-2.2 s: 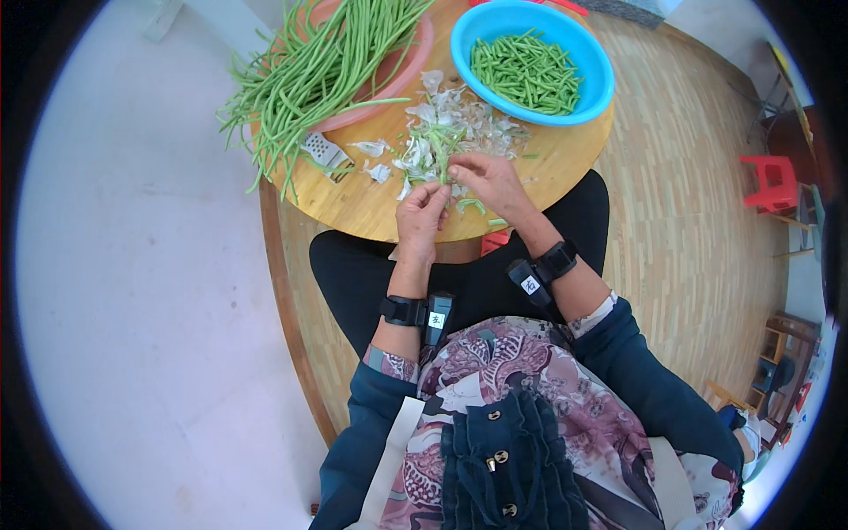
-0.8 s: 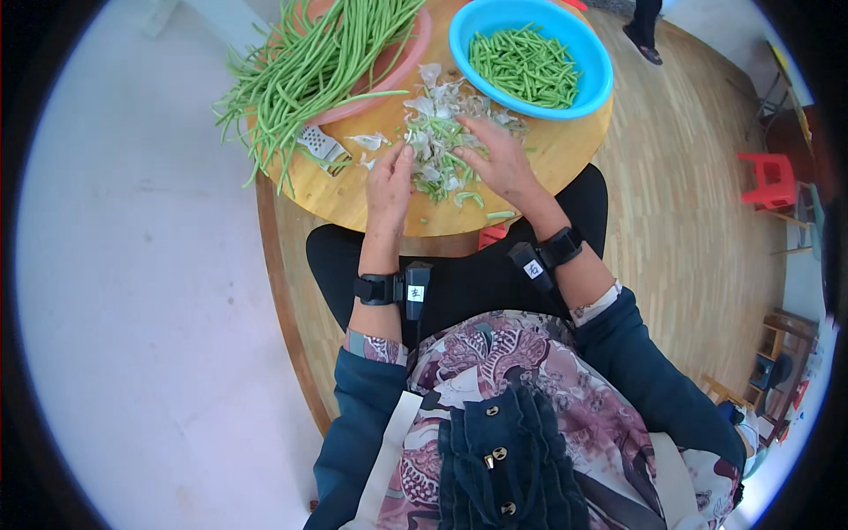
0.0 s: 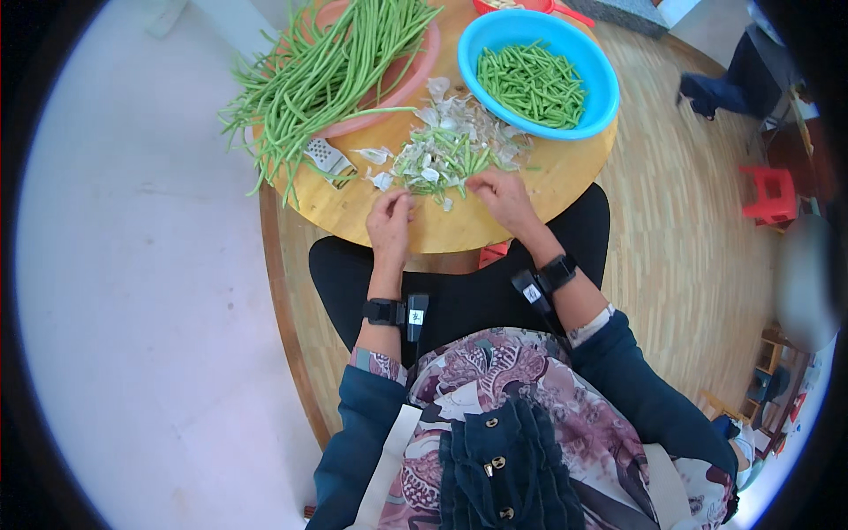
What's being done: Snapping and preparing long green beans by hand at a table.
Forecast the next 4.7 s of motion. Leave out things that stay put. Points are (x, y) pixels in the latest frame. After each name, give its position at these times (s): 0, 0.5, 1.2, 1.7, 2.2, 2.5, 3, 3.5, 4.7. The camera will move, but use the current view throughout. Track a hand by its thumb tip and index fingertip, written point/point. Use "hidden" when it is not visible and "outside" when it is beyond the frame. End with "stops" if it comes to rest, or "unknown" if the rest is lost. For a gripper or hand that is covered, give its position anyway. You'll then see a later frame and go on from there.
curled green bean: hidden hidden hidden hidden hidden (387, 48) (411, 186) (415, 204) (421, 218)
left hand: (406, 196)/(407, 190) (400, 171)/(392, 158) (381, 188)/(377, 183) (387, 189)/(382, 183) (389, 188)/(384, 184) (383, 186)/(380, 183) (419, 199)/(427, 180) (426, 212)/(430, 205) (412, 208)/(419, 204)
right hand: (483, 186)/(473, 179) (459, 208)/(444, 207) (424, 102)/(422, 91) (361, 65)/(372, 58) (369, 24)/(371, 32) (439, 73)/(436, 83) (468, 207)/(464, 217) (467, 223)/(463, 238) (453, 230)/(448, 233)

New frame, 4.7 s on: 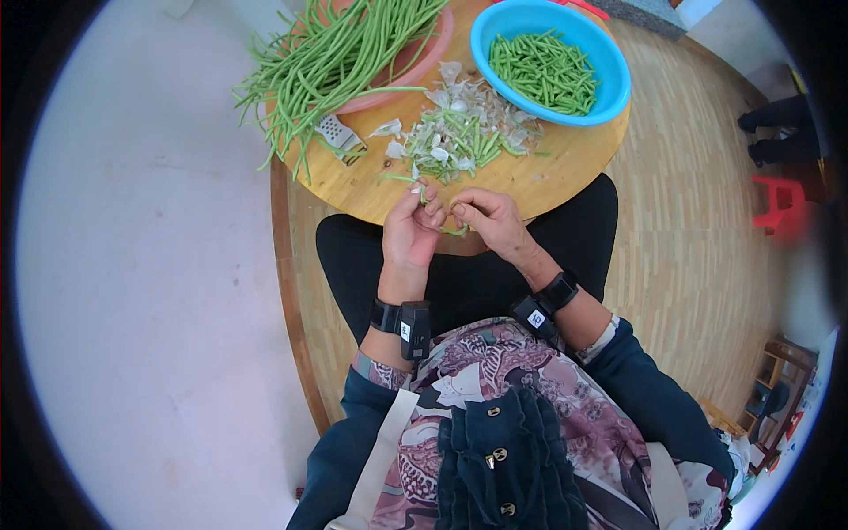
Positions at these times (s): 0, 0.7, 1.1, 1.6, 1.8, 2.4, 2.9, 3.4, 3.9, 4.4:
curled green bean: (424, 196) (455, 199) (435, 183) (429, 190) (428, 188) (453, 191) (462, 210) (436, 173) hidden hidden
left hand: (416, 185)/(424, 182) (455, 196)/(461, 194) (432, 180)/(442, 175) (425, 184)/(437, 184) (426, 182)/(436, 181) (455, 200)/(456, 194) (456, 202)/(460, 198) (420, 169)/(418, 160) (396, 181)/(399, 180) (395, 165)/(393, 161)
right hand: (456, 208)/(450, 212) (459, 185)/(451, 187) (450, 200)/(450, 210) (446, 227)/(449, 223) (461, 202)/(467, 197) (458, 193)/(465, 192) (471, 183)/(470, 195) (503, 160)/(504, 161) (506, 191)/(505, 189) (529, 151)/(534, 134)

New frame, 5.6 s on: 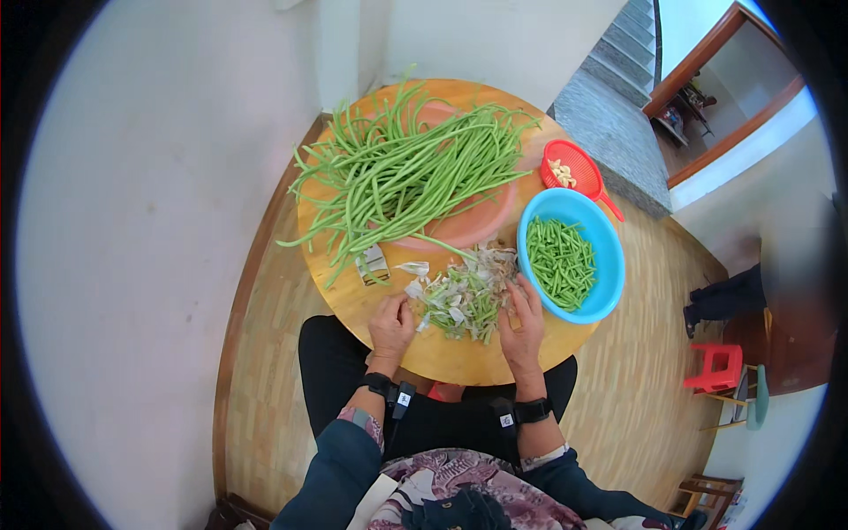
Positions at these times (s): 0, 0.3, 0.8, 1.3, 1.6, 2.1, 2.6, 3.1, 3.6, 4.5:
bunch of long green beans: (413, 175) (413, 175) (413, 175) (411, 185) (415, 189) (411, 172) (396, 152) stops
right hand: (506, 308)/(510, 291) (498, 279)/(495, 268) (416, 155)/(398, 138) (437, 193)/(414, 175) (454, 208)/(415, 180) (418, 177)/(415, 155) (391, 177)/(382, 132) (448, 186)/(448, 177) (461, 168)/(455, 163) (447, 186)/(441, 179)

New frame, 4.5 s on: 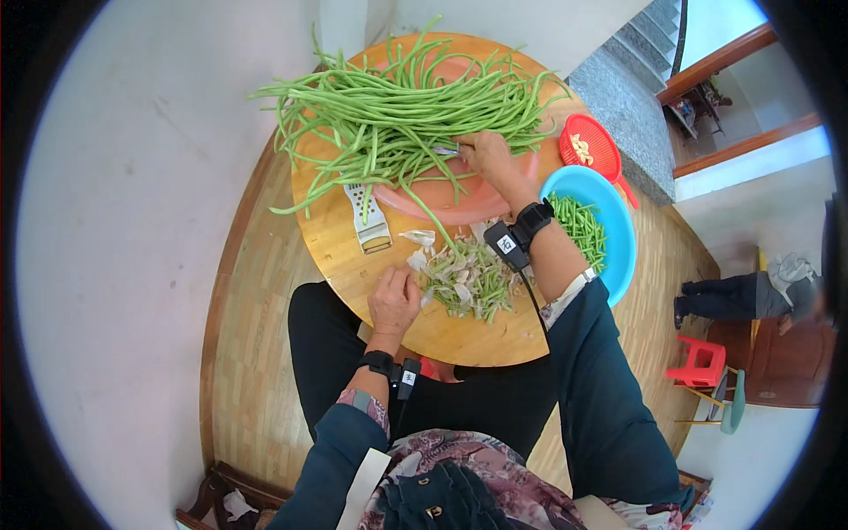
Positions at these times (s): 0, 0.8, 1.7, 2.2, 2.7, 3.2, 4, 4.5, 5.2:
long green bean: hidden hidden (512, 275) (490, 343) (428, 328) (408, 320) (402, 318) (383, 312) (411, 322)
left hand: (409, 280)/(410, 274) (412, 280)/(412, 272) (407, 270)/(404, 266) (463, 334)/(471, 324) (417, 319)/(422, 315) (399, 314)/(404, 312) (402, 314)/(403, 313) (386, 307)/(391, 313) (419, 324)/(418, 331)
right hand: (459, 149)/(452, 140) (440, 145)/(442, 153) (518, 289)/(510, 301) (497, 343)/(489, 356) (469, 348)/(459, 359) (493, 340)/(490, 326) (474, 357)/(466, 361) (491, 387)/(481, 389) (480, 344)/(477, 328)

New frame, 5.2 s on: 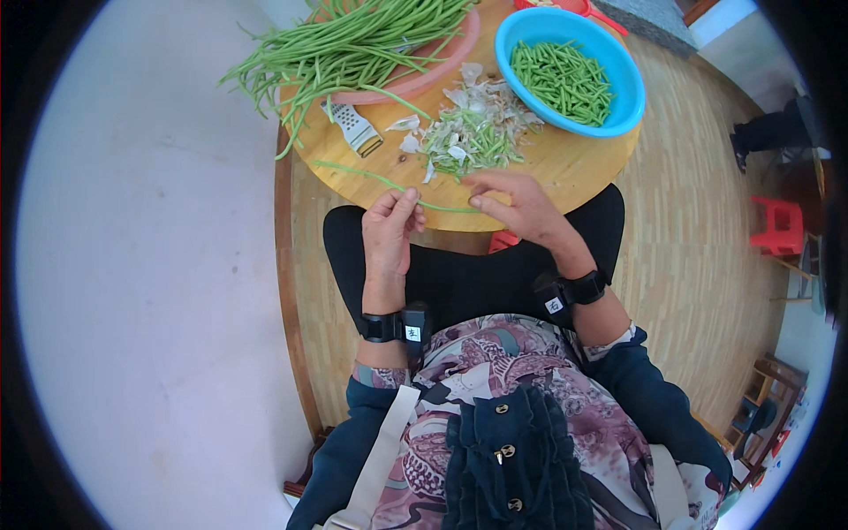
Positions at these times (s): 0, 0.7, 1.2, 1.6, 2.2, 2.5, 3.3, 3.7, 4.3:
long green bean: (400, 189) (389, 196) (421, 198) (408, 195) (438, 207) (436, 203) (474, 214) (568, 73) hidden
left hand: (411, 191)/(415, 200) (371, 188)/(384, 188) (410, 188)/(420, 191) (389, 185)/(400, 185) (416, 190)/(420, 195) (424, 190)/(433, 197) (464, 201)/(464, 220) (424, 198)/(437, 209) (412, 197)/(424, 206)
right hand: (480, 193)/(472, 178) (465, 222)/(466, 224) (459, 209)/(455, 219) (459, 218)/(462, 228) (457, 203)/(449, 214) (452, 216)/(453, 226) (479, 183)/(456, 198) (579, 67)/(563, 68) (443, 59)/(448, 53)

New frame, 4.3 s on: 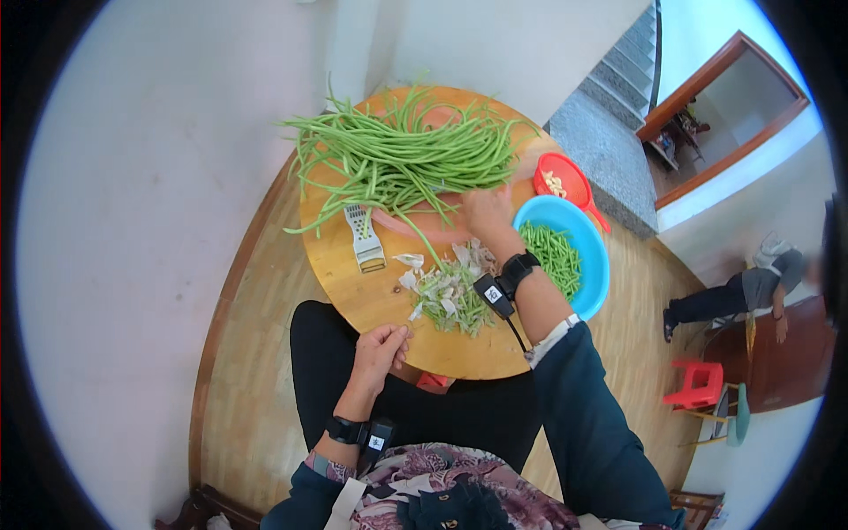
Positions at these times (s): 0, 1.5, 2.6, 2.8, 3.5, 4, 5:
long green bean: hidden (412, 314) (406, 286) (391, 308) (369, 311) (411, 318) (393, 330)
left hand: (404, 329)/(410, 339) (415, 323)/(418, 322) (430, 331)/(426, 331) (399, 313)/(404, 312) (365, 301)/(376, 310) (428, 326)/(429, 335) (378, 309)/(387, 320)
right hand: (467, 212)/(472, 207) (465, 355)/(463, 347) (444, 363)/(437, 368) (442, 368)/(442, 373) (457, 399)/(457, 397) (443, 363)/(436, 376) (440, 392)/(442, 399)

